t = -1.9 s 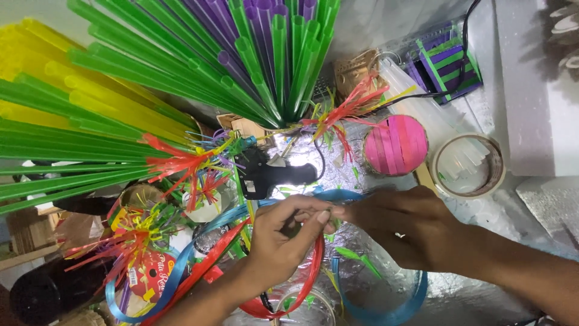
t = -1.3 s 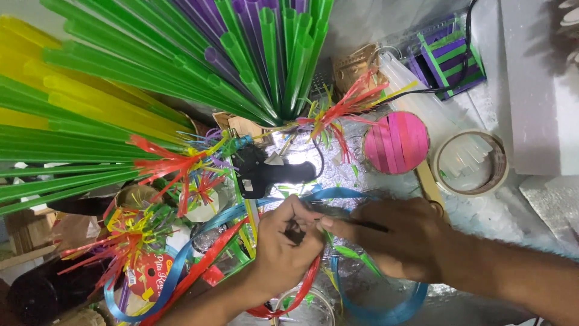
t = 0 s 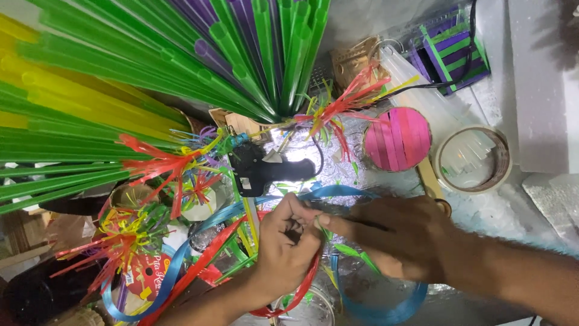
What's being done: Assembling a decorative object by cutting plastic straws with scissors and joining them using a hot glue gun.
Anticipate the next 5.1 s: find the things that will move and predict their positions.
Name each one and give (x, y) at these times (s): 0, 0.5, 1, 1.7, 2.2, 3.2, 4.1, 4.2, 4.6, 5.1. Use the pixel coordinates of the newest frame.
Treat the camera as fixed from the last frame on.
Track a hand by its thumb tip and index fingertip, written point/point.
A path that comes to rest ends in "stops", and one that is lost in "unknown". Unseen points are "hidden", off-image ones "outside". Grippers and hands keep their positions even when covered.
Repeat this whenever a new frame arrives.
small green straw leaf piece: (325, 231) (326, 209) (329, 235) (330, 224) (338, 229) hidden (332, 232) (329, 234) (329, 232) (327, 227)
scissors with black and orange handles: (380, 225) (373, 223) (377, 225) (376, 215) (391, 235) (393, 197) (387, 213) (386, 214) (383, 221) (386, 219)
left hand: (319, 221)/(311, 229) (318, 220)/(312, 223) (322, 224)/(314, 230) (324, 223)/(314, 230) (324, 228)/(322, 227) (330, 252)/(326, 254) (324, 222)/(326, 220) (322, 223)/(326, 222) (323, 224)/(323, 226) (325, 220)/(330, 215)
right hand: (361, 227)/(327, 220) (354, 228)/(335, 200) (363, 228)/(324, 224) (379, 222)/(327, 212) (356, 231)/(317, 215) (374, 191)/(349, 186) (355, 221)/(322, 214) (355, 223)/(320, 216) (362, 221)/(327, 219) (357, 223)/(331, 218)

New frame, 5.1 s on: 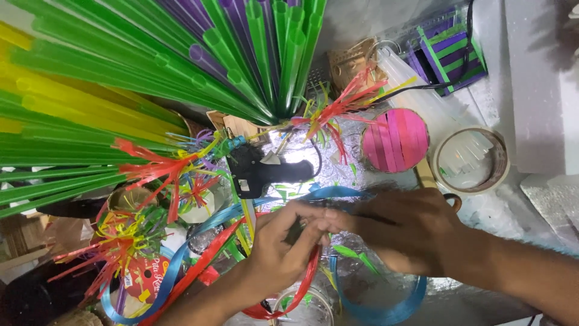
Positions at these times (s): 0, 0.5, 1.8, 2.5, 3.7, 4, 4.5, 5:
small green straw leaf piece: (326, 228) (325, 222) (350, 220) (346, 253) (329, 202) (336, 227) (342, 236) (337, 239)
scissors with black and orange handles: (385, 220) (392, 235) (385, 224) (385, 237) (393, 222) (394, 231) stops
left hand: (323, 221)/(328, 216) (319, 222)/(324, 229) (336, 231)/(331, 229) (339, 257)/(318, 267) (315, 215)/(314, 206) (324, 229)/(320, 227) (326, 236)/(331, 223) (330, 238)/(323, 240)
right hand: (356, 224)/(329, 219) (352, 238)/(323, 220) (346, 231)/(335, 216) (349, 258)/(343, 259) (353, 226)/(348, 214) (352, 250)/(342, 195) (353, 240)/(343, 228) (354, 240)/(340, 229)

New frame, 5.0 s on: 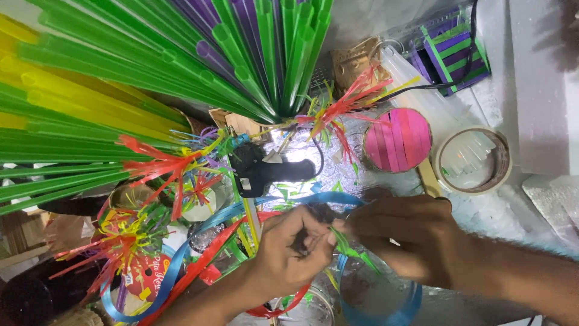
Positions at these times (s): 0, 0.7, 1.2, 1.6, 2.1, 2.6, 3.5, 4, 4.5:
small green straw leaf piece: (339, 238) (343, 237) (333, 239) (336, 227) (339, 241) (333, 223) (333, 224) (341, 241) (338, 234)
scissors with black and orange handles: (398, 232) (394, 232) (391, 227) (399, 215) (400, 220) hidden hidden (399, 219) (397, 219)
left hand: (333, 237)/(325, 239) (330, 233)/(331, 228) (328, 233)/(316, 241) (327, 230)/(318, 235) (333, 238)/(319, 246) (329, 235)/(321, 240) (329, 233)/(323, 238) (331, 234)/(333, 230) (334, 239)/(324, 245)
right hand: (356, 239)/(342, 229) (354, 234)/(338, 223) (360, 235)/(338, 226) (357, 223)/(340, 216) (351, 243)/(336, 231) (360, 237)/(347, 219) (363, 233)/(346, 219) (357, 240)/(346, 234) (364, 226)/(347, 223)

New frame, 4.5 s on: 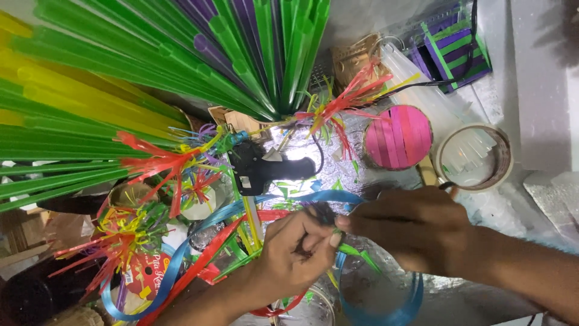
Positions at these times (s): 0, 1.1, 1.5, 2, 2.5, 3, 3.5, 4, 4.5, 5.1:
small green straw leaf piece: (338, 233) (339, 241) (338, 233) (340, 232) (335, 219) (330, 207) (327, 201) (342, 219) (350, 239) (354, 223)
scissors with black and orange handles: (398, 218) (416, 215) (415, 206) (413, 210) (406, 214) (396, 221) (375, 224) (392, 217) (391, 218) (393, 224)
left hand: (335, 238)/(324, 245) (335, 235)/(315, 247) (329, 229)/(337, 221) (329, 226)/(332, 214) (332, 230)/(324, 236) (317, 216)/(318, 193) (312, 209)/(309, 199) (334, 222)/(331, 210) (342, 239)/(344, 238) (287, 152)/(292, 163)
right hand: (365, 225)/(347, 222) (366, 234)/(339, 229) (365, 233)/(341, 219) (362, 234)/(346, 224) (363, 226)/(343, 219) (359, 222)/(349, 209) (350, 230)/(334, 213) (352, 224)/(346, 217) (353, 231)/(353, 230) (355, 234)/(363, 232)

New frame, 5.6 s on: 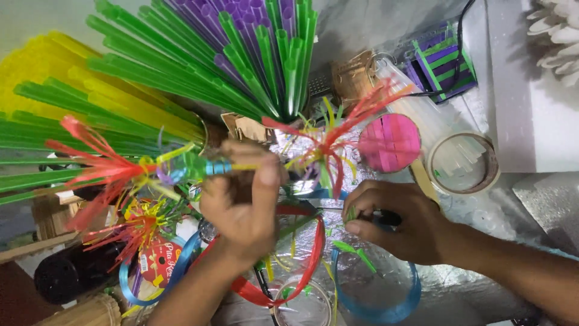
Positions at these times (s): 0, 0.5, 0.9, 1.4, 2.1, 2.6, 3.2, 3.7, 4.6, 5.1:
scissors with black and orange handles: (383, 216) (382, 225) (381, 216) (380, 226) (404, 222) (384, 230) (393, 212) (389, 213) (399, 215) (396, 217)
straw flower sprig with two red blooms: (249, 167) (308, 202) (315, 197) (318, 199) (314, 190) (312, 199) (319, 204) (313, 199) (357, 204) (353, 208)
left hand: (273, 166)/(279, 175) (323, 205)/(331, 218) (313, 201)/(319, 195) (311, 200)/(322, 194) (305, 196)/(311, 180) (292, 187)/(303, 183) (340, 216)/(338, 203) (336, 217)/(341, 208) (353, 226)/(363, 227) (348, 220)/(359, 228)
right hand: (350, 226)/(355, 224) (348, 234)/(341, 224) (353, 221)/(350, 211) (348, 232)/(345, 229) (376, 228)/(379, 224) (344, 234)/(349, 229) (362, 211)/(362, 203) (361, 213)/(363, 208) (361, 210)/(379, 211) (363, 214)/(375, 207)

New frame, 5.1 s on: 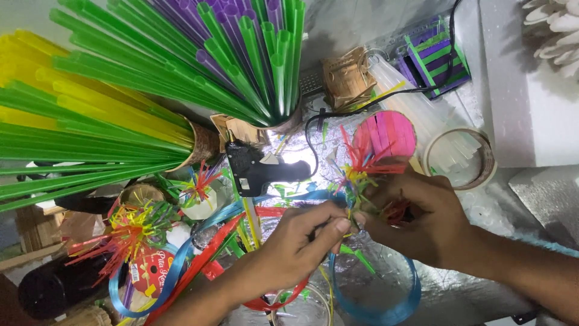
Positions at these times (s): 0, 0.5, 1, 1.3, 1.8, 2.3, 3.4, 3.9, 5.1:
small green straw leaf piece: hidden hidden hidden (354, 204) (358, 203) (353, 208) (353, 226) (346, 238) (350, 206)
left hand: (346, 222)/(357, 231) (347, 222)/(354, 233) (346, 224)/(354, 228) (342, 221)/(352, 232) (345, 229)/(351, 226) (340, 223)/(334, 241) (340, 227)/(330, 245) (338, 228)/(328, 246) (343, 229)/(342, 238)
right hand: (361, 216)/(373, 208) (360, 212)/(371, 216) (350, 214)/(363, 211) (352, 217)/(367, 200) (354, 217)/(368, 187) (358, 222)/(369, 195) (354, 219)/(351, 222) (351, 226)/(345, 227) (356, 214)/(355, 212)

